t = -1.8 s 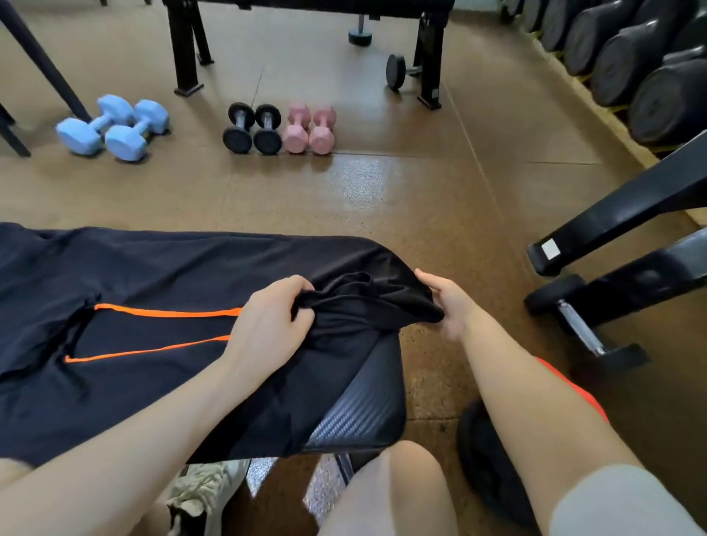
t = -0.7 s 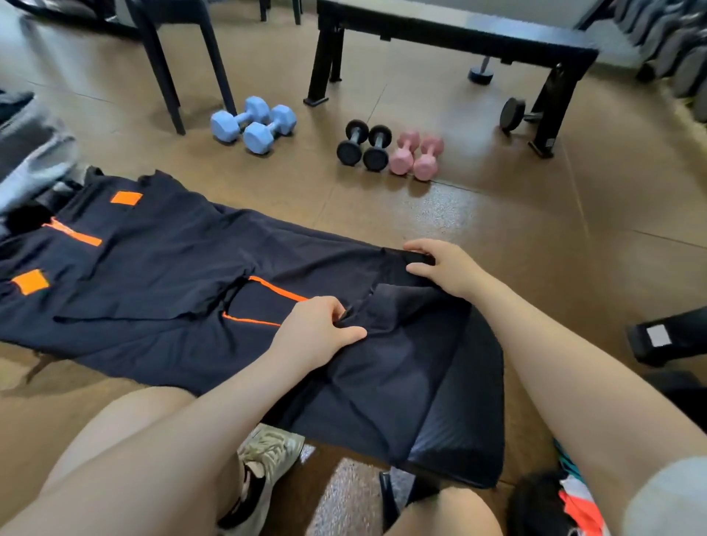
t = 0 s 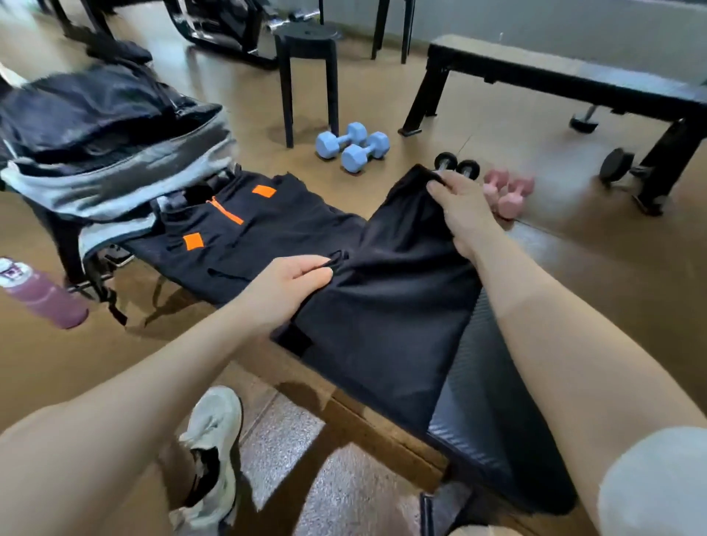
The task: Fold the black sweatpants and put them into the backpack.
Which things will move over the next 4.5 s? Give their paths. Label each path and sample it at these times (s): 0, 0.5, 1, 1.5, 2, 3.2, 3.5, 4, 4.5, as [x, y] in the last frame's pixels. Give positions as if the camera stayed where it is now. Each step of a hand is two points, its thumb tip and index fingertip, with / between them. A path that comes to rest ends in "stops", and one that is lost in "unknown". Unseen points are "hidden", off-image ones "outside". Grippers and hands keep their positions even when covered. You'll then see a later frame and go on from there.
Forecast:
black sweatpants: [353, 282] [264, 235] [267, 259] [276, 266] [273, 239] [358, 274] [340, 274] [316, 270] [324, 277]
left hand: [333, 269]/[350, 276] [191, 201]/[199, 205] [188, 205]/[185, 208] [239, 253]/[235, 214] [282, 276]/[288, 275] [389, 330]/[393, 332] [283, 258]/[291, 261] [248, 249]/[269, 235] [313, 298]/[307, 236]
right hand: [427, 185]/[417, 179] [281, 124]/[267, 121] [273, 159]/[272, 165] [259, 221]/[264, 200] [359, 228]/[362, 220] [489, 254]/[489, 255] [399, 196]/[403, 197] [332, 195]/[340, 189] [337, 235]/[340, 213]

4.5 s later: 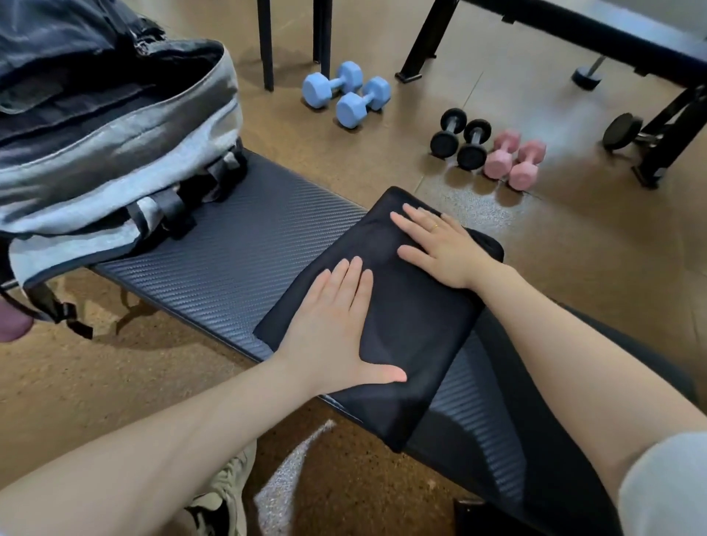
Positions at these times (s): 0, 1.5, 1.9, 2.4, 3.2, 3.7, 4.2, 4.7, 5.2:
black sweatpants: [392, 315] [615, 493] [478, 397] [497, 404] [554, 486] [519, 394] [448, 293] outside hidden
left hand: [409, 372]/[370, 261] [443, 280]/[451, 297] [388, 273]/[368, 247] [487, 408]/[465, 316] [456, 511]/[476, 467] [428, 326]/[454, 334] [426, 281]/[406, 248] [393, 158]/[377, 144] outside
right hand: [397, 250]/[392, 215] [649, 328]/[649, 360] [531, 313]/[544, 303] [565, 372]/[557, 343] [592, 486]/[566, 460] [557, 307]/[553, 304] [469, 261]/[490, 266] [372, 136]/[372, 111] outside

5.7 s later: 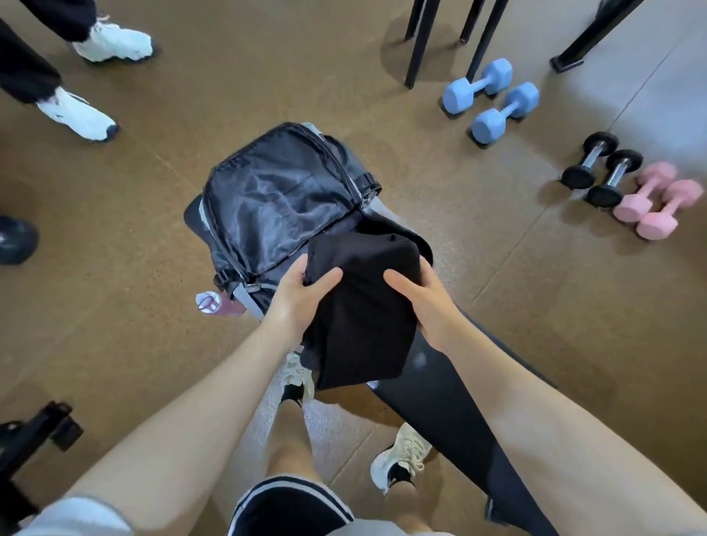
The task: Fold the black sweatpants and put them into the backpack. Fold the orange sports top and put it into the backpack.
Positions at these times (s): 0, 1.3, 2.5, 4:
black sweatpants: [362, 307] [324, 264] [349, 246] [349, 246]
left hand: [339, 268]/[337, 255] [321, 201]/[322, 196] [533, 422]/[536, 408] outside
right hand: [381, 273]/[387, 252] [343, 230]/[371, 223] [540, 501]/[528, 489] outside

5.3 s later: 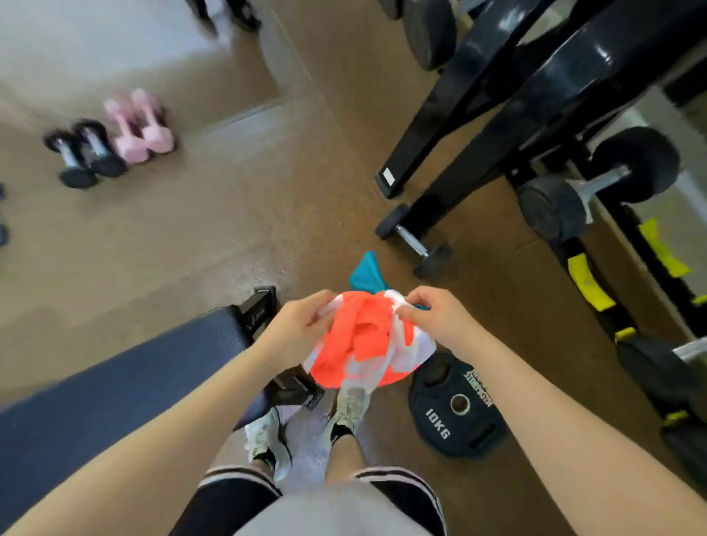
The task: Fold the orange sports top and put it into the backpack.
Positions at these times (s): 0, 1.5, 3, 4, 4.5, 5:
orange and teal sports top: [368, 332] outside outside outside outside outside
left hand: [342, 310]/[331, 323] outside outside/[39, 485] outside outside outside
right hand: [396, 309]/[403, 313] [49, 484]/[42, 523] outside outside [75, 511]/[133, 476] [44, 436]/[7, 433]

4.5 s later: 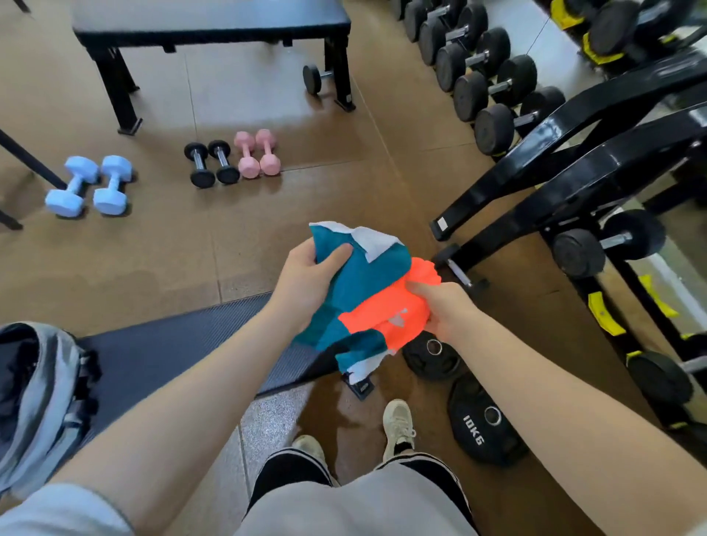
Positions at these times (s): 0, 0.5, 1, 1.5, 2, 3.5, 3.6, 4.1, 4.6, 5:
orange and teal sports top: [370, 298] [380, 293] [426, 285] [447, 291] [467, 277] [467, 297] [476, 299] [406, 284] [254, 340] [186, 368]
left hand: [347, 242]/[353, 240] [402, 239]/[396, 247] [419, 259]/[427, 258] [456, 257]/[441, 247] [460, 244]/[442, 252] [463, 285]/[454, 306] [478, 285]/[468, 308] [367, 283]/[371, 304] [176, 373]/[191, 377] [90, 426]/[105, 431]
right hand: [401, 284]/[409, 287] [446, 216]/[430, 213] [492, 241]/[497, 231] [456, 234]/[466, 236] [493, 240]/[475, 219] [509, 230]/[500, 243] [515, 233]/[506, 244] [383, 210]/[386, 221] [177, 304]/[193, 305] [103, 348]/[111, 346]

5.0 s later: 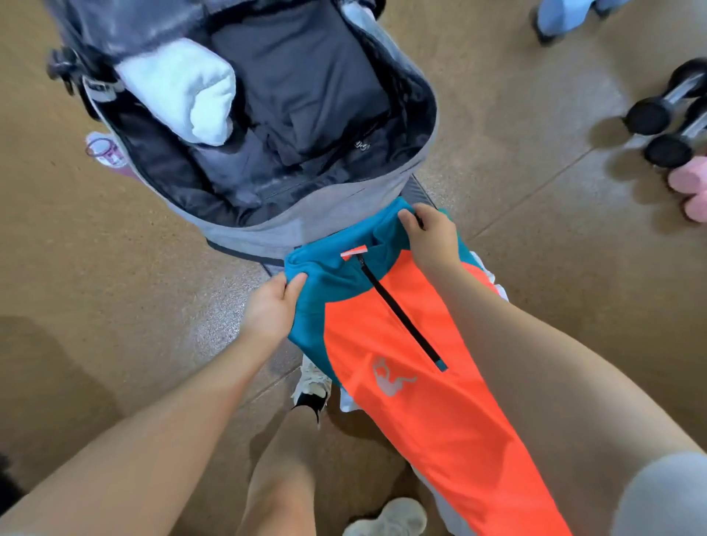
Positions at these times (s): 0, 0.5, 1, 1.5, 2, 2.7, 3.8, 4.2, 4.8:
orange and teal sports top: [425, 370] [452, 387] [462, 387] [461, 397] [464, 407] [453, 406] [443, 405] [440, 392] [403, 446]
left hand: [301, 272]/[300, 288] [346, 345]/[336, 359] [470, 520]/[473, 502] [474, 515]/[481, 496] [481, 528]/[474, 501] [427, 505]/[470, 437] [342, 346]/[356, 316] [308, 314]/[304, 289] [310, 395]/[306, 378]
right hand: [406, 212]/[416, 231] [484, 381]/[484, 369] outside outside outside outside/[514, 515] [422, 399]/[460, 381] [367, 376]/[393, 347] [288, 440]/[315, 409]

